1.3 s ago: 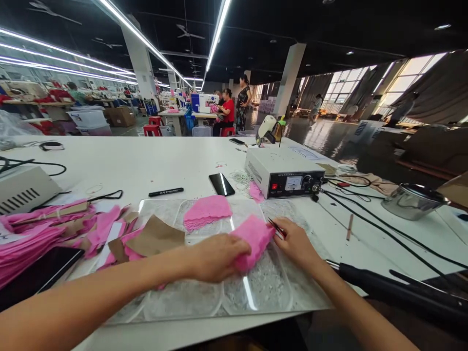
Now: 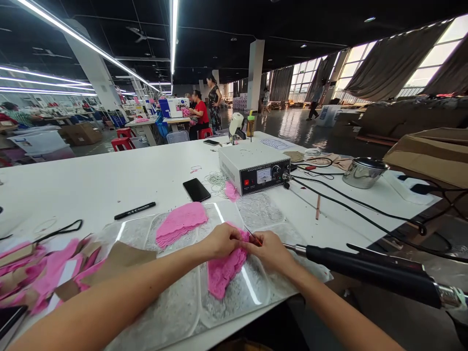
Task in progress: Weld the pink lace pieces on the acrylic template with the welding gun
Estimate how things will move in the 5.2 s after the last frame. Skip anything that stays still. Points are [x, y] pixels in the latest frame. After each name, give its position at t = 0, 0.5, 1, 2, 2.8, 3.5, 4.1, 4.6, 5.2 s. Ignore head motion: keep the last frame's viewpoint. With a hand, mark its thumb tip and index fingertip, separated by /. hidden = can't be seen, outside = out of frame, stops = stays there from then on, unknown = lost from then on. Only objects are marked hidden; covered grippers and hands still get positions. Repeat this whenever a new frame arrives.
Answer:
pink lace stack: [226, 263] [225, 268] [224, 264] [225, 265] [225, 260] [225, 260] [225, 261] [224, 261] [232, 253]
thread snips: [253, 236] [250, 237] [250, 238] [253, 232] [253, 229] [243, 247] [242, 247] [240, 247] [258, 253]
left hand: [240, 244]/[238, 250] [240, 252]/[239, 249] [232, 243]/[233, 248] [235, 247]/[227, 251] [238, 245]/[228, 251] [236, 245]/[231, 253] [238, 245]/[235, 255] [237, 247]/[233, 256] [232, 302]/[229, 284]
right hand: [244, 243]/[259, 249] [246, 246]/[255, 249] [245, 245]/[248, 248] [241, 241]/[246, 236] [248, 231]/[245, 232] [243, 251]/[246, 262] [241, 251]/[247, 262] [240, 253]/[241, 261] [252, 257]/[253, 261]

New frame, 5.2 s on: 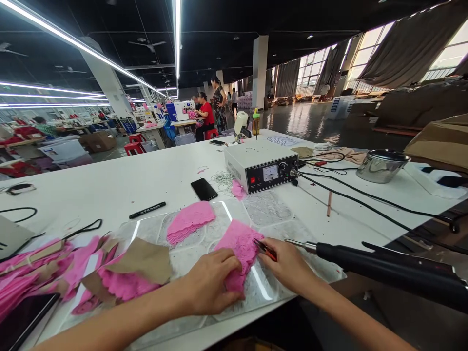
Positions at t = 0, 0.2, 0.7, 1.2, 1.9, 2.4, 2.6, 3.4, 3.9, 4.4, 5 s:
thread snips: [266, 250] [270, 250] [258, 274] [252, 269] [252, 269] [260, 249] [262, 246] [258, 267] [256, 266] [257, 267] [263, 223]
left hand: [240, 296]/[238, 279] [238, 286]/[237, 286] [230, 274]/[215, 278] [228, 269]/[215, 275] [229, 266]/[233, 276] [244, 267]/[239, 276] [248, 270]/[244, 275] [252, 265]/[252, 269] [253, 267]/[253, 271] [253, 267]/[254, 271] [277, 313]/[258, 275]
right hand: [260, 253]/[261, 257] [262, 254]/[260, 257] [246, 277]/[267, 288] [238, 272]/[254, 281] [243, 275]/[253, 279] [248, 257]/[253, 250] [246, 255]/[253, 245] [256, 264]/[268, 288] [256, 265]/[271, 289] [254, 268]/[273, 291] [257, 228]/[260, 231]

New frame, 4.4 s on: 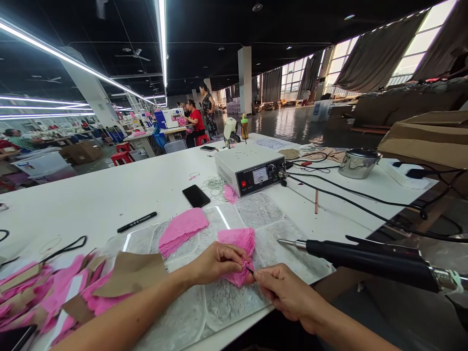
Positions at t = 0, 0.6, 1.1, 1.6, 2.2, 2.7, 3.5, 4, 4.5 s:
pink lace stack: [238, 252] [241, 254] [244, 253] [185, 206] [184, 230] stops
pink lace stack: [101, 297] [101, 297] [101, 297] [101, 297] [101, 297] [101, 297] outside [104, 325] [125, 285]
thread snips: [251, 271] [255, 226] [258, 232] [227, 247] [183, 270] [185, 285] [146, 320] [158, 273] [186, 227]
brown cardboard pattern piece: [133, 274] [133, 274] [133, 274] [133, 274] [135, 285] hidden hidden hidden hidden
left hand: [247, 271]/[248, 276] [273, 316]/[253, 279] [240, 287]/[240, 280] [158, 223]/[167, 222] [130, 301]/[138, 301] unknown
right hand: [248, 272]/[267, 293] [250, 231]/[253, 234] [251, 238]/[260, 240] unknown

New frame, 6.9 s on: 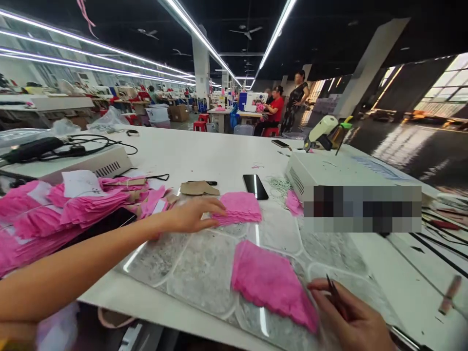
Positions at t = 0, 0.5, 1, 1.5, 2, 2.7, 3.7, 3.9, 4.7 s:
pink lace stack: [272, 282] [275, 279] [272, 284] [272, 289] [272, 294] [273, 294] [292, 304] [301, 315] [306, 318]
thread snips: [336, 296] [334, 304] [334, 299] [327, 309] [315, 285] [312, 281] [330, 277] [329, 270] [312, 291]
left hand: [220, 224]/[228, 220] [244, 298]/[239, 301] [294, 297]/[286, 294] [284, 282]/[282, 291] [292, 278]/[285, 282] [281, 272]/[283, 280] [291, 276]/[292, 287] [303, 285]/[297, 294] [309, 284]/[309, 299]
right hand: [314, 297]/[311, 294] [320, 301]/[314, 299] [320, 295]/[324, 311] [307, 296]/[320, 328] [294, 280]/[302, 298] [291, 276]/[305, 292] [306, 272]/[310, 273] [304, 269]/[309, 265] [315, 286]/[327, 332]

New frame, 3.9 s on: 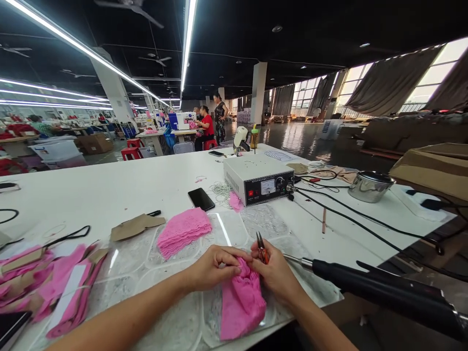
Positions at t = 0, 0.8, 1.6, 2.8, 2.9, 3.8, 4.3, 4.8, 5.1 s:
pink lace stack: [242, 299] [242, 301] [242, 302] [253, 274] [252, 270] [254, 279] [251, 280] [252, 284] [251, 285]
thread snips: [261, 248] [253, 272] [251, 273] [292, 278] [300, 285] [286, 292] [283, 287] [280, 279] [279, 276]
left hand: [245, 272]/[244, 282] [248, 268]/[253, 281] [246, 271]/[251, 285] [271, 341]/[267, 311] [277, 333]/[269, 308] [264, 292]/[265, 301] [264, 299]/[263, 297] [276, 294]/[265, 299] [278, 291]/[264, 292]
right hand: [245, 257]/[251, 251] [252, 267]/[270, 298] [250, 268]/[269, 296] [279, 276]/[279, 284] [284, 287]/[286, 299] [276, 296]/[288, 310] [268, 293]/[278, 308] [272, 281]/[281, 297] [271, 282]/[277, 288]

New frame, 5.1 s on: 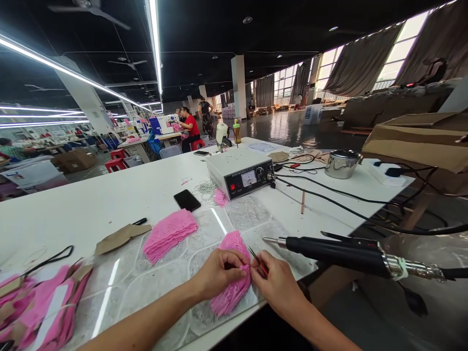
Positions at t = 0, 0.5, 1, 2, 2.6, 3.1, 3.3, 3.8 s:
pink lace stack: [232, 274] [232, 275] [232, 275] [232, 275] [232, 275] [235, 262] [233, 265] [235, 269]
thread snips: [258, 261] [254, 278] [253, 277] [253, 276] [255, 278] [240, 217] stops
left hand: [253, 275]/[243, 278] [251, 275]/[245, 279] [250, 275]/[247, 278] [248, 274]/[247, 282] [245, 273]/[246, 281] [267, 318]/[253, 272] [266, 308]/[254, 267] [252, 304]/[248, 297]
right hand: [251, 268]/[257, 273] [253, 276]/[266, 303] [252, 274]/[259, 299] [254, 274]/[253, 293] [257, 277]/[253, 293] [250, 225]/[243, 209] [247, 222]/[240, 218] [233, 241]/[233, 241]

